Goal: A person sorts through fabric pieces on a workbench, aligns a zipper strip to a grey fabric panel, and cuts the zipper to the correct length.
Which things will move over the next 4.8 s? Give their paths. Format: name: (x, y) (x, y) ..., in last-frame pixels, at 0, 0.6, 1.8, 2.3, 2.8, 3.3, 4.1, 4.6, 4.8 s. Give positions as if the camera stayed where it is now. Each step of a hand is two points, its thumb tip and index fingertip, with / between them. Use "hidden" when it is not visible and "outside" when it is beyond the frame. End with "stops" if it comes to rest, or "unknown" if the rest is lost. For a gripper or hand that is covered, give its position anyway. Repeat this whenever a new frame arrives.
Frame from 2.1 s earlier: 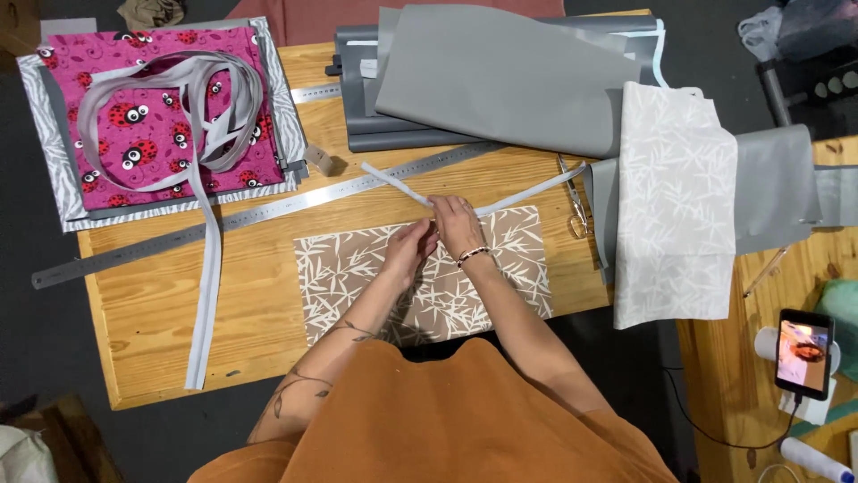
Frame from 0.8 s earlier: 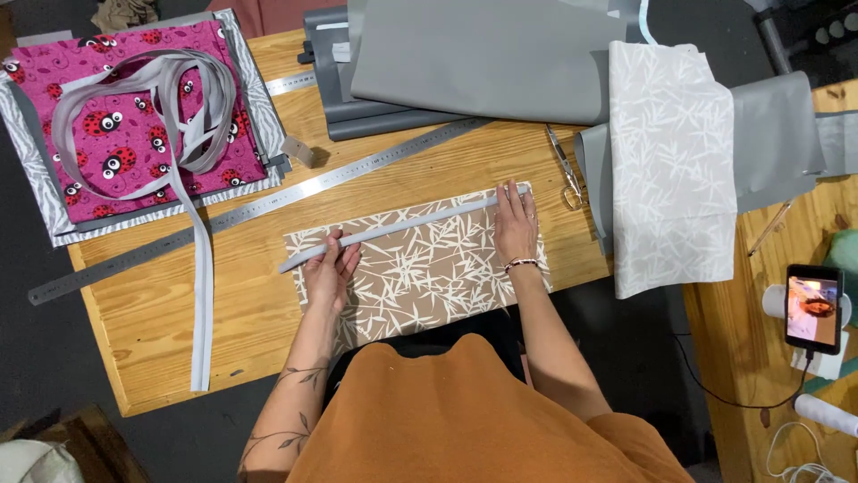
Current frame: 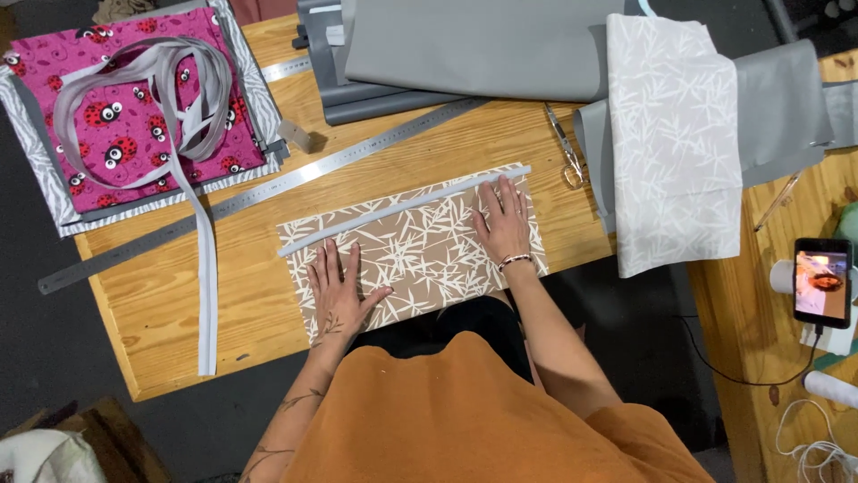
short grey zipper strip: (402, 207) (393, 208) (396, 191) (396, 191) (416, 190) (416, 192) (408, 198) stops
left hand: (391, 289)/(356, 243) (460, 244)/(451, 212) (393, 188)/(370, 158) (458, 204)/(454, 180) (507, 196)/(509, 173) (506, 193)/(508, 173) (496, 193)/(504, 172) stops
right hand: (473, 212)/(482, 183) (468, 214)/(467, 183) (363, 141)/(367, 135) (459, 142)/(461, 134) (531, 166)/(529, 166) (525, 167)/(521, 165) (518, 171)/(515, 169) (512, 169)/(511, 172) (511, 168)/(508, 168)

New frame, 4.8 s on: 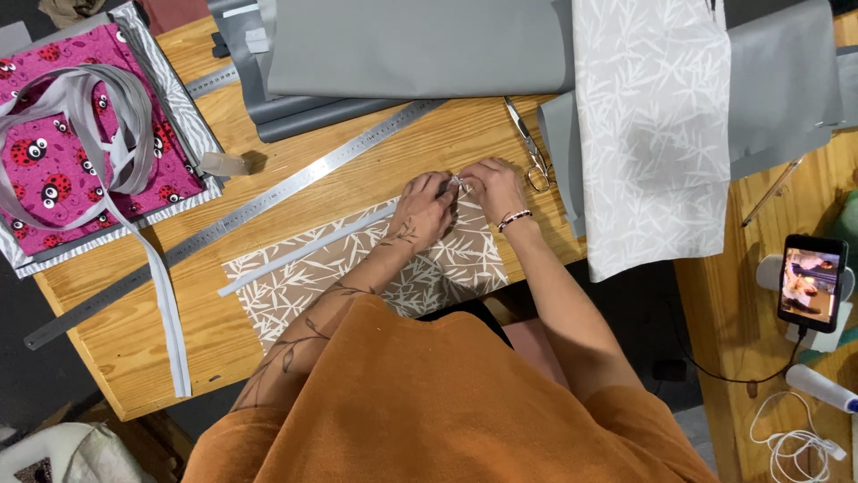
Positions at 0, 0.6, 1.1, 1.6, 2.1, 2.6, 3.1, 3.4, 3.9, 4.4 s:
short grey zipper strip: (341, 232) (351, 229) (351, 226) (355, 227) (353, 226) (349, 229) (332, 233) (326, 232) (313, 236) (309, 236)
left hand: (447, 212)/(456, 189) (465, 184)/(465, 177) (469, 194)/(466, 179) (469, 188)/(467, 175) (468, 188)/(470, 179) (458, 191)/(461, 176) (399, 211)/(396, 193) (391, 209)/(391, 203) (380, 209)/(377, 208) (376, 205)/(372, 205)
right hand: (464, 178)/(462, 178) (470, 186)/(480, 182) (477, 176)/(493, 169) (481, 175)/(496, 178) (479, 174)/(490, 162) (471, 177)/(485, 158) (465, 183)/(463, 179) (442, 209)/(443, 185) stops

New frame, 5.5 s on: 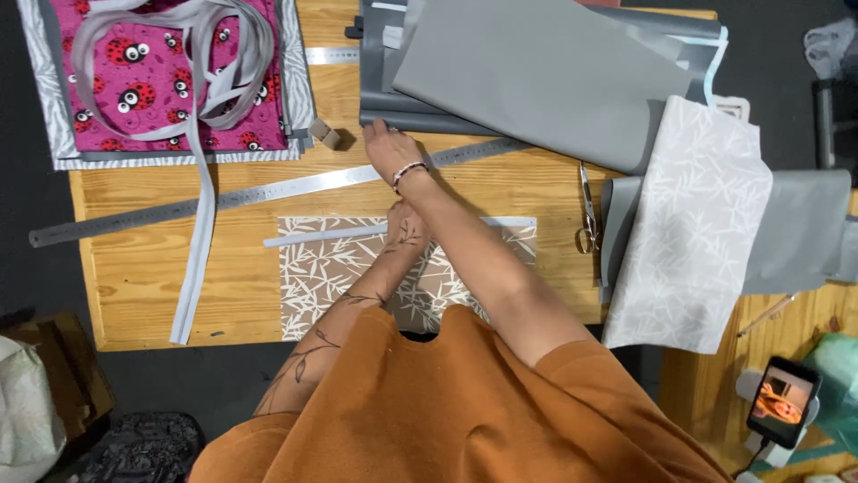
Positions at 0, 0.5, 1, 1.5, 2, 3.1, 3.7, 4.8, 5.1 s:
left hand: (434, 215)/(425, 215) (440, 221)/(440, 214) (441, 219)/(442, 217) (444, 222)/(445, 221) (446, 221)/(453, 221) (372, 237)/(374, 223) (373, 228)/(372, 218) stops
right hand: (382, 144)/(375, 138) (532, 205)/(533, 199) (466, 227)/(465, 222) (463, 227)/(463, 221) (462, 223)/(464, 221) (353, 162)/(358, 154) (387, 163)/(391, 158) (475, 204)/(481, 202) (459, 217)/(458, 217)

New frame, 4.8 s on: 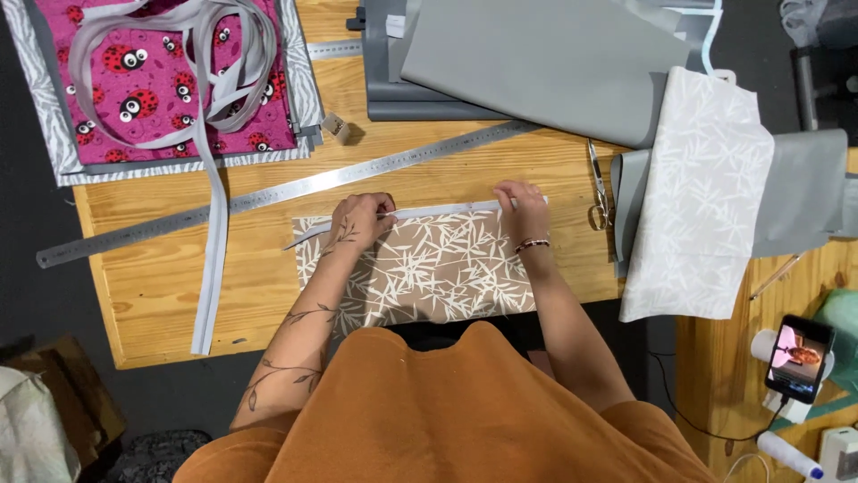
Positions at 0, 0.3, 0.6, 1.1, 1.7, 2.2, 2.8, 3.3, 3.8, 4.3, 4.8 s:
short grey zipper strip: (416, 212) (420, 215) (417, 217) (415, 216) (392, 221) (395, 219) (401, 223) (399, 225) (393, 225) (439, 225) (439, 225)
small translucent pin box: (337, 127) (337, 127) (337, 127) (337, 127) (337, 127) (337, 127) (337, 127) (337, 127) (337, 127) (369, 157) (396, 182)
left hand: (393, 219)/(392, 213) (393, 219)/(393, 212) (389, 215)/(391, 211) (387, 215)/(388, 212) (387, 217)/(385, 213) (392, 217)/(390, 212) (393, 218)/(394, 212) (386, 216)/(395, 214) (367, 205)/(376, 194) (385, 169)/(388, 145) (395, 196)/(400, 187)
right hand: (492, 190)/(497, 187) (477, 204)/(476, 204) (461, 221)/(463, 220) (462, 222)/(463, 221) (407, 218)/(404, 214) (407, 218)/(406, 212) (406, 217)/(406, 213) (403, 216)/(402, 212) (399, 215)/(410, 201) (396, 156)/(395, 143) (400, 200)/(404, 186)

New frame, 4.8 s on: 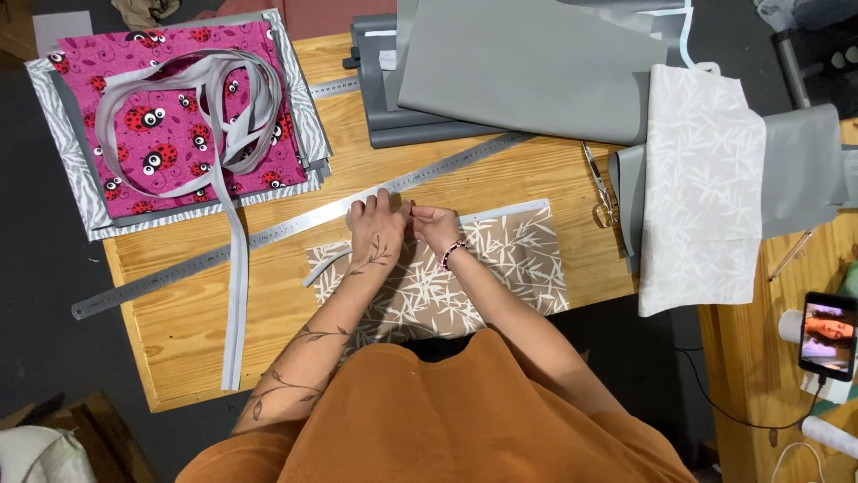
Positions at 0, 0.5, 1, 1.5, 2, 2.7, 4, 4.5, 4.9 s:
short grey zipper strip: (463, 219) (463, 219) (463, 219) (463, 219) (387, 240) (344, 259) (366, 243) (376, 240) (375, 239)
small translucent pin box: (401, 204) (400, 205) (348, 175) (352, 160) stops
left hand: (401, 217)/(405, 208) (401, 223)/(405, 188) (364, 183)/(351, 154) (355, 185)/(321, 154) (372, 249)/(369, 232) (335, 259)/(321, 246) (323, 265)/(317, 251) (311, 258)/(312, 253) (309, 256)/(308, 258)
right hand: (407, 222)/(409, 207) (414, 198)/(411, 188) (423, 193)/(421, 186) (445, 203)/(438, 188) (456, 203)/(451, 187) (409, 237)/(401, 233) (376, 266)/(373, 270) (375, 264)/(373, 268) (374, 255)/(373, 259)

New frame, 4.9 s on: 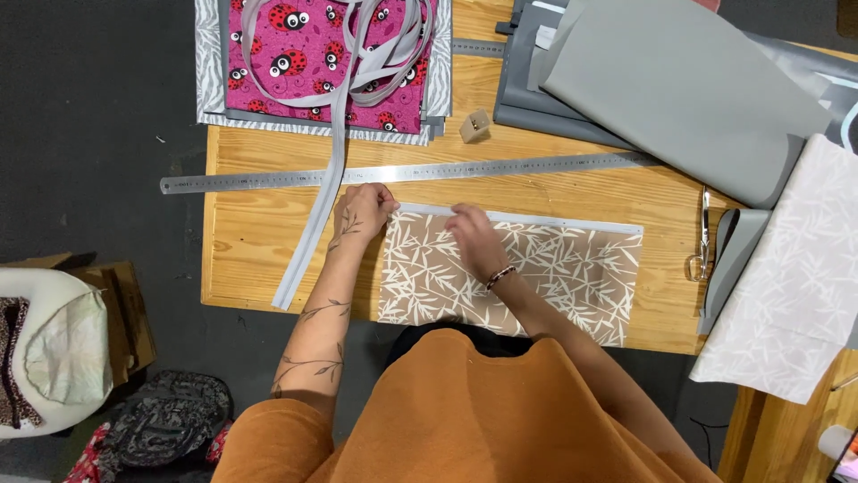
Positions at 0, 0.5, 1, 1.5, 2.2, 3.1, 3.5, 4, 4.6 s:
short grey zipper strip: (499, 216) (495, 217) (495, 217) (497, 218) (497, 218) (500, 217) (498, 217) (509, 218) (516, 208)
left hand: (394, 207)/(392, 209) (391, 207)/(388, 209) (388, 207)/(386, 210) (391, 209)/(391, 212) (395, 209)/(400, 215) (404, 209)/(408, 212) (392, 206)/(396, 206) (443, 241)/(444, 214) (419, 239)/(385, 216)
right hand: (452, 228)/(449, 231) (430, 203)/(430, 197) (411, 216)/(411, 210) (414, 216)/(414, 212) (414, 214)/(411, 211) (414, 215)/(413, 209) (418, 212)/(417, 198) (486, 249)/(476, 241) (612, 244)/(638, 238)

